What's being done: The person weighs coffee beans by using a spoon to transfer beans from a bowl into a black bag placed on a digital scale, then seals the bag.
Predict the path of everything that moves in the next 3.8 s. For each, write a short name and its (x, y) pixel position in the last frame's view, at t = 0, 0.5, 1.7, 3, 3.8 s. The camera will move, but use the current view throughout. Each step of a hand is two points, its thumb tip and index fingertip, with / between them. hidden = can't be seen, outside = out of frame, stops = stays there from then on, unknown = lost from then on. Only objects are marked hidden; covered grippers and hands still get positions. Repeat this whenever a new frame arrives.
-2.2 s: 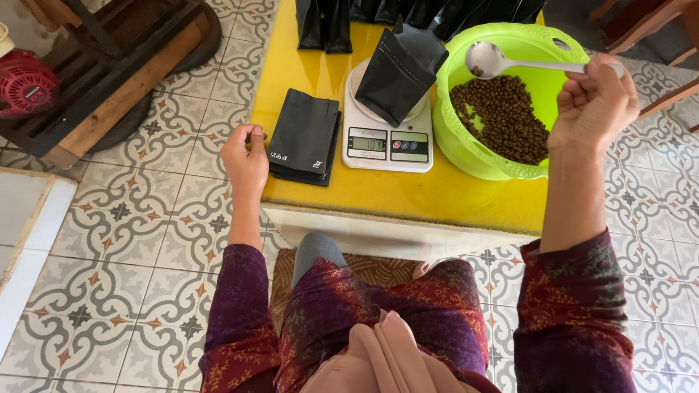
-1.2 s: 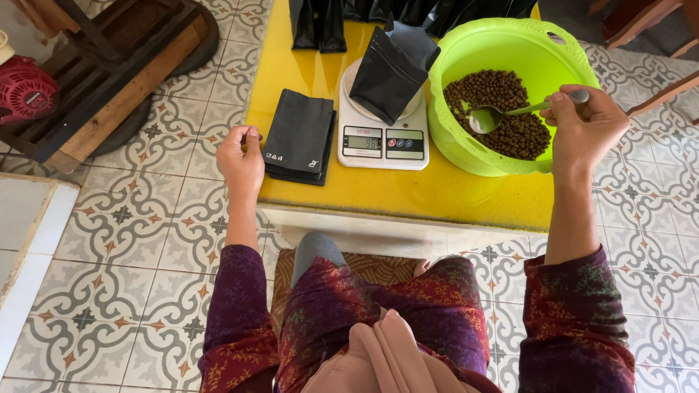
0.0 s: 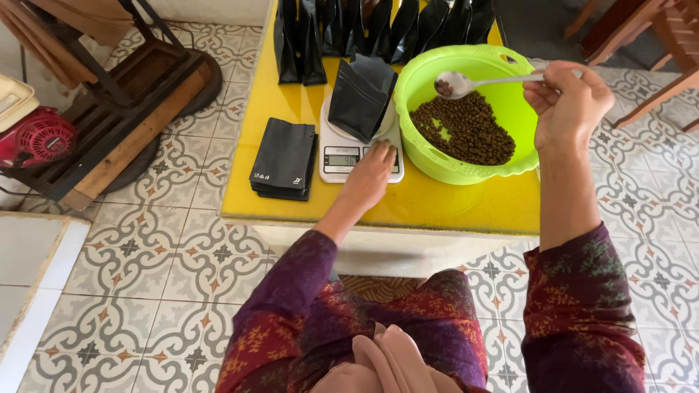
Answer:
metal spoon: (497, 81) (417, 52) (483, 136) (436, 41) (450, 137)
left hand: (376, 168)/(394, 146) (390, 172)/(395, 158) (426, 154)/(434, 145) (330, 171)/(332, 168) (327, 175)/(330, 169)
right hand: (549, 72)/(550, 67) (445, 36)/(446, 32) (506, 119)/(508, 114) (474, 23)/(475, 17) (466, 134)/(464, 127)

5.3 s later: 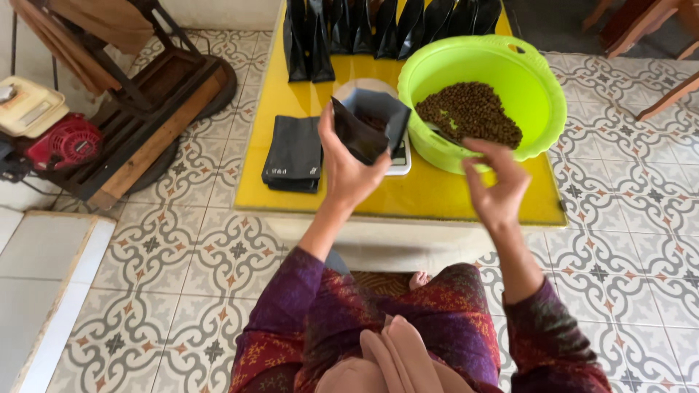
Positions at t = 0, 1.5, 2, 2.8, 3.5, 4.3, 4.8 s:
black coffee pouch: (368, 126) outside outside outside (392, 296) (355, 9) hidden
left hand: (386, 154)/(330, 100) outside outside outside (331, 269)/(332, 271) (271, 153)/(261, 143) (293, 154)/(272, 137)
right hand: (465, 162)/(466, 143) outside outside outside (407, 288)/(419, 294) (359, 8)/(370, 18) (323, 48)/(326, 13)

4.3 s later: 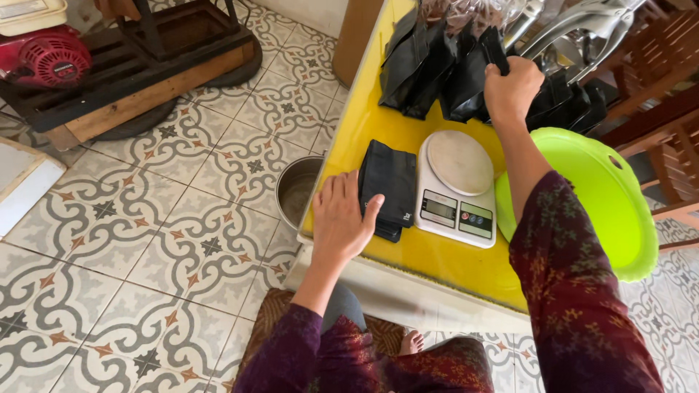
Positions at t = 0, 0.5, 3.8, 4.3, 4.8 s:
black coffee pouch: (389, 183) (389, 183) (384, 183) (509, 256) (542, 321)
left hand: (379, 197)/(355, 175) (395, 203)/(367, 170) (368, 177)/(364, 164) (477, 236)/(469, 233) (576, 354)/(548, 271)
right hand: (493, 69)/(505, 85) (468, 102)/(496, 70) unknown

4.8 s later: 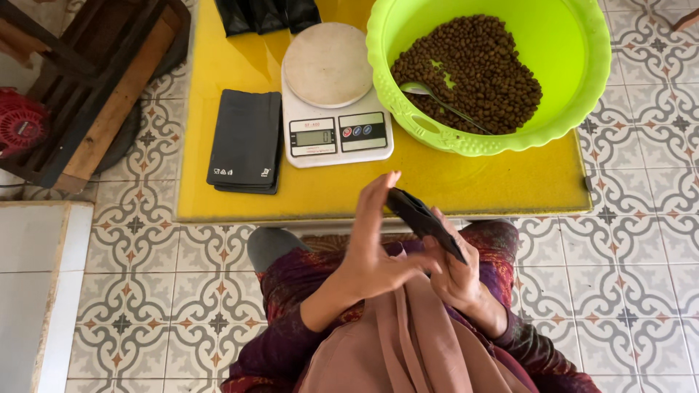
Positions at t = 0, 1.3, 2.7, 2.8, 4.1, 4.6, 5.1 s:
black coffee pouch: (424, 223) (427, 255) (435, 240) (439, 240) (420, 197) (427, 249) (439, 254)
left hand: (429, 259)/(391, 172) (442, 304)/(428, 219) (411, 266)/(465, 237) (409, 265)/(464, 247) (484, 283)/(502, 259) (400, 218)/(401, 186) (391, 222)/(403, 217)
right hand: (427, 241)/(428, 223) (459, 265)/(437, 216) (474, 271)/(466, 220) (484, 268)/(468, 224) (454, 297)/(451, 298) (454, 288)/(451, 291) (437, 320)/(434, 325)

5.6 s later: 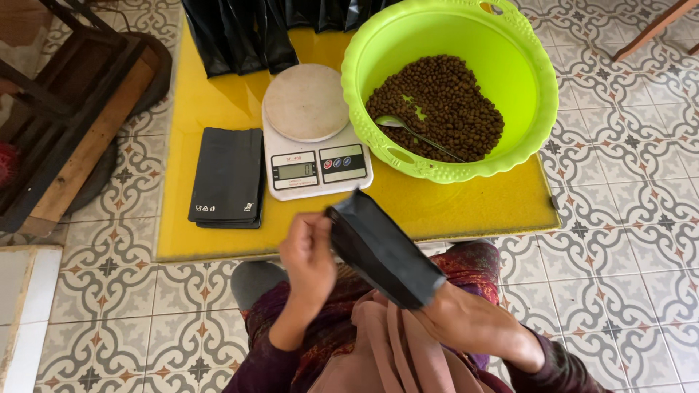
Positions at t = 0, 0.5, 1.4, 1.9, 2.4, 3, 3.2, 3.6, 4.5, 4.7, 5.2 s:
metal spoon: (418, 135) (418, 135) (417, 137) (414, 144) (424, 149) (424, 90) (436, 82) (420, 107) (437, 112) (429, 121) (379, 197)
black coffee pouch: (383, 250) (397, 220) (374, 224) (371, 221) (363, 225) (362, 225) (363, 225) (358, 217) (353, 207) stops
lime green bowl of coffee beans: (448, 91) (448, 91) (448, 91) (452, 92) (458, 133) stops
left hand: (325, 220)/(333, 226) (388, 271)/(328, 199) (378, 235)/(331, 187) (375, 234)/(332, 184) (374, 238)/(330, 184) (366, 239)/(329, 187) (365, 239)/(327, 186) (361, 233)/(315, 181) (354, 228)/(307, 181) stops
right hand: (415, 317)/(415, 328) (442, 254)/(432, 260) (435, 146)/(427, 134) (432, 158)/(417, 149) (450, 153)/(438, 157) (439, 67)/(434, 72) (452, 53)/(447, 61) (435, 72)/(433, 83) (481, 50)/(471, 48) (472, 60)/(460, 56) (444, 200)/(428, 189)

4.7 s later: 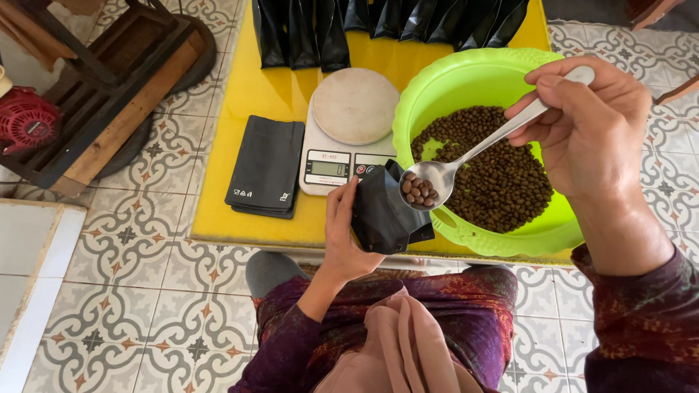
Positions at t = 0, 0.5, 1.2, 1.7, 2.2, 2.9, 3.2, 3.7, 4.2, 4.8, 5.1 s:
metal spoon: (491, 139) (443, 206) (487, 116) (478, 127) (512, 117) (482, 186) (519, 123) (477, 103) (460, 127) (485, 116) (503, 110)
right hand: (543, 85)/(532, 80) (505, 217)/(490, 205) (509, 84)/(505, 89) (508, 91)/(505, 93) (564, 67)/(558, 64) (529, 157)/(524, 147) (591, 75)/(582, 73) (489, 82)/(487, 87) (472, 99)/(469, 104) (517, 74)/(514, 74) (549, 60)/(544, 58)

